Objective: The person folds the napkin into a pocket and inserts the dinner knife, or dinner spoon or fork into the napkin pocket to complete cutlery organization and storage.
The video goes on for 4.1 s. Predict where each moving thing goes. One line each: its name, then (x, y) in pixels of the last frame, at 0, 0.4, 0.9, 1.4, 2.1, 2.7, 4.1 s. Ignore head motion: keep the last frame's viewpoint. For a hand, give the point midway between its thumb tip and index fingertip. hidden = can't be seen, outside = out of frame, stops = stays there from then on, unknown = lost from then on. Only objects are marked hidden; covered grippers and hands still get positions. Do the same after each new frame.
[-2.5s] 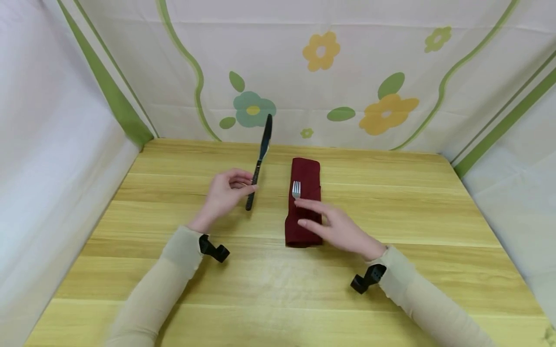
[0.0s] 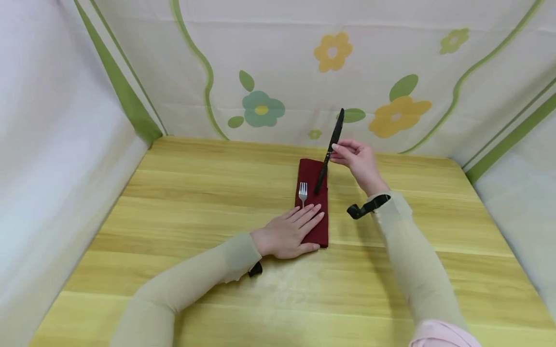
black dinner knife: (330, 151) (322, 160) (321, 173) (321, 179) (318, 180) (318, 182) (316, 185)
right hand: (335, 145) (325, 155) (323, 172) (323, 182) (323, 164) (322, 166) (345, 154)

